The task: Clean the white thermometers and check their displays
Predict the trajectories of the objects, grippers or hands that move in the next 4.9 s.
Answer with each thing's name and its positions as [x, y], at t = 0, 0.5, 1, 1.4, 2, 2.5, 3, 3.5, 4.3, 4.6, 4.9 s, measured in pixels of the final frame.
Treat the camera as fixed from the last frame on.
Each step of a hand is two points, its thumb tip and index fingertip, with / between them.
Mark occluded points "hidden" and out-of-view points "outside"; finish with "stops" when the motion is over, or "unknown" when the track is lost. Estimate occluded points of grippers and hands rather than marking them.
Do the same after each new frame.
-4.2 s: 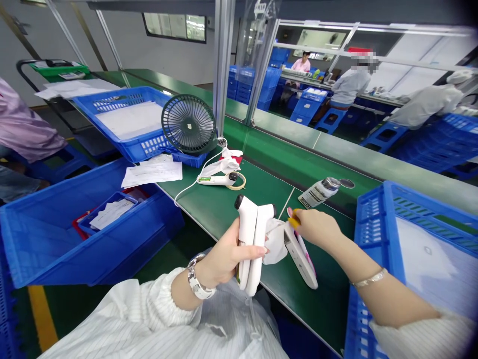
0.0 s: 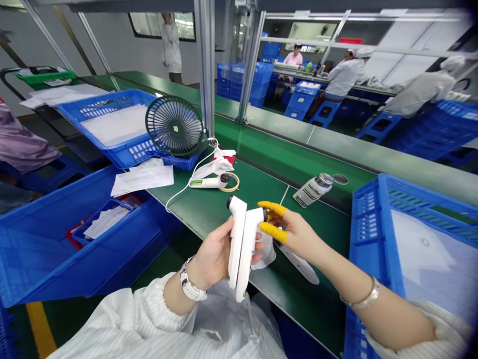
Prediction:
pair of white thermometers: [243, 245] [227, 234] [229, 226] [223, 224] [230, 228] [221, 225] [228, 226] [223, 223] [254, 244] stops
white cleaning cloth: [265, 250] [260, 214] [224, 271] [244, 230] [249, 219] [247, 228] [232, 257] [230, 214] stops
left hand: [233, 217]/[258, 227] [221, 209]/[233, 207] [224, 204]/[234, 201] [215, 202]/[237, 209] [221, 204]/[244, 207] [212, 204]/[233, 206] [219, 205]/[242, 212] [214, 200]/[236, 202] [253, 231]/[255, 217] stops
right hand: [259, 226]/[256, 208] [267, 217]/[260, 211] [239, 275]/[237, 273] [249, 237]/[241, 232] [255, 223]/[249, 212] [255, 223]/[258, 230] [236, 271]/[224, 252] [252, 230]/[245, 215] [261, 215]/[263, 205] [260, 215]/[258, 209] [260, 216]/[257, 210]

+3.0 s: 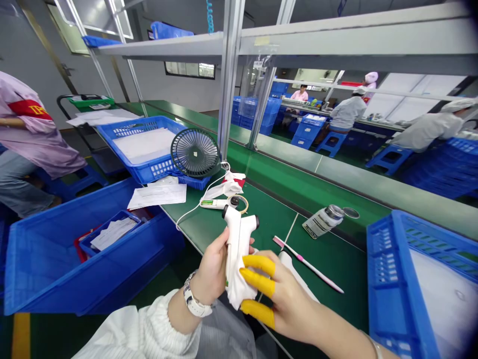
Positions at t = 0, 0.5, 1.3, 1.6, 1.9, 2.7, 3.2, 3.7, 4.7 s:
pair of white thermometers: [238, 251] [234, 248] [265, 274] [264, 277] [264, 275] [264, 277] [245, 253] [234, 247] [246, 260]
white cleaning cloth: [243, 285] [242, 240] [242, 240] [242, 240] [242, 240] [242, 240] [242, 240] [262, 253] [328, 221]
left hand: [231, 229]/[252, 238] [227, 224]/[247, 228] [263, 260]/[265, 245] [265, 262]/[267, 251] [265, 262]/[265, 248] [268, 275]/[263, 256] [252, 250]/[246, 239] [245, 238]/[236, 229] [256, 254]/[246, 245]
right hand: [245, 302]/[235, 279] [262, 259]/[255, 241] [272, 244]/[273, 233] [270, 244]/[268, 237] [271, 245]/[267, 238] [268, 261]/[268, 242] [272, 245]/[265, 227] [267, 243]/[265, 244] [331, 212]/[338, 211]

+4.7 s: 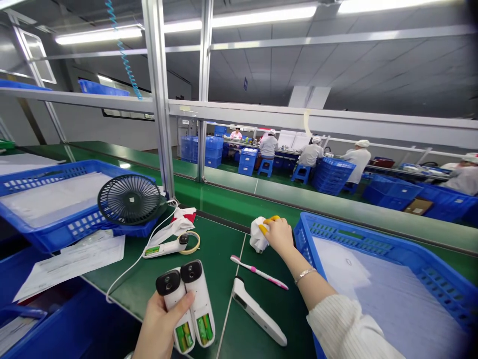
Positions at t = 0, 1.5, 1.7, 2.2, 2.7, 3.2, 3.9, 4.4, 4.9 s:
pair of white thermometers: [187, 304] [195, 294] [196, 291] [199, 283] [191, 281] [200, 286] [201, 288] stops
white cleaning cloth: [259, 234] [198, 306] [201, 308] [193, 322] [180, 342] [194, 318] [195, 320] [193, 322] [192, 324]
left hand: [196, 293]/[188, 287] [200, 299]/[203, 281] [198, 299]/[202, 276] [185, 296]/[194, 268] [200, 285]/[195, 275] [196, 299]/[200, 274] [192, 304]/[201, 274] stops
right hand: [261, 226]/[266, 224] [210, 284]/[207, 282] [213, 282]/[209, 282] [215, 285]/[215, 295] [209, 301]/[202, 307] [215, 285]/[211, 287] [214, 285]/[212, 286] [215, 286]/[211, 288] [215, 290]/[210, 290]

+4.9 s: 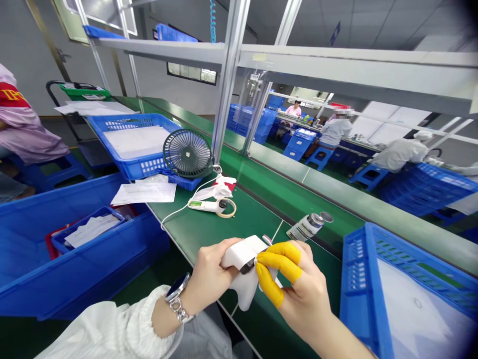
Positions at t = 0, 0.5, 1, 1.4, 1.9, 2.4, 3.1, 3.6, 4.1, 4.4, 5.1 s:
pair of white thermometers: [241, 254] [242, 254] [241, 254] [242, 254] [242, 255] [234, 246] [236, 248] [229, 240] [238, 252] stops
white cleaning cloth: [246, 285] [245, 285] [245, 286] [244, 289] [245, 285] [281, 245] [303, 233] [273, 227] [250, 274] [247, 274] [244, 280]
left hand: [231, 264]/[244, 243] [231, 263]/[243, 243] [231, 264]/[244, 243] [231, 263]/[244, 244] [232, 265]/[244, 244] [229, 255]/[235, 238] [232, 255]/[235, 240] [228, 247]/[229, 233] [238, 258]/[243, 243] [238, 261]/[244, 247] [234, 261]/[243, 245]
right hand: [262, 263]/[260, 262] [264, 262]/[261, 263] [264, 263]/[262, 263] [264, 261]/[261, 262] [264, 262]/[260, 263] [321, 223]/[320, 222] [321, 219]/[318, 220] [280, 228]/[281, 229] [259, 254]/[257, 252] [259, 252]/[257, 249] [259, 250]/[259, 248]

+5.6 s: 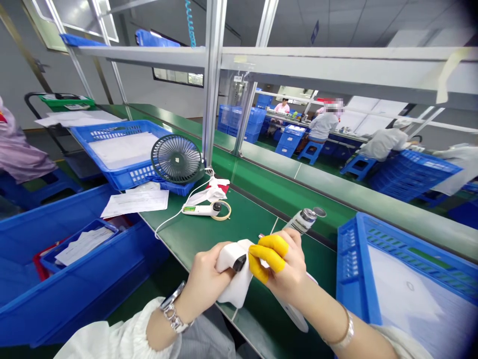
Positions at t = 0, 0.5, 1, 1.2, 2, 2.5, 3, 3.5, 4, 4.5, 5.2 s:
pair of white thermometers: [232, 258] [232, 263] [233, 260] [232, 258] [233, 258] [233, 258] [235, 265] [232, 267] stops
white cleaning cloth: [238, 283] [237, 293] [235, 292] [236, 289] [238, 290] [237, 290] [248, 293] [240, 300] [237, 305] [235, 308] [236, 301]
left hand: [231, 265]/[238, 248] [233, 275]/[240, 257] [229, 271]/[238, 253] [226, 268]/[236, 248] [224, 266]/[236, 246] [226, 268]/[236, 248] [240, 277]/[244, 263] [237, 283]/[242, 270] [235, 288]/[243, 273] [236, 288]/[242, 274] [233, 281]/[240, 262]
right hand: [252, 250]/[252, 252] [255, 272]/[246, 266] [256, 266]/[252, 267] [255, 263]/[253, 265] [255, 267]/[257, 269] [255, 266]/[258, 268] [259, 259]/[254, 257] [255, 272]/[245, 265] [257, 280]/[249, 279] [254, 283]/[249, 284] [252, 279]/[251, 281]

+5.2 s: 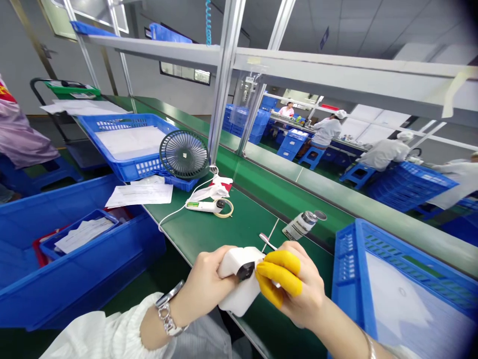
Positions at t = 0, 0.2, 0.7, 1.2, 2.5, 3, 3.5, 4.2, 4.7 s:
white cleaning cloth: [243, 292] [244, 282] [245, 289] [246, 289] [247, 286] [245, 291] [249, 292] [246, 299] [253, 289]
right hand: [258, 273]/[258, 274] [258, 275]/[256, 276] [260, 273]/[259, 274] [258, 273]/[257, 275] [261, 275]/[257, 276] [270, 278]/[266, 278] [274, 274]/[272, 275] [269, 285]/[265, 283] [265, 277]/[264, 279]

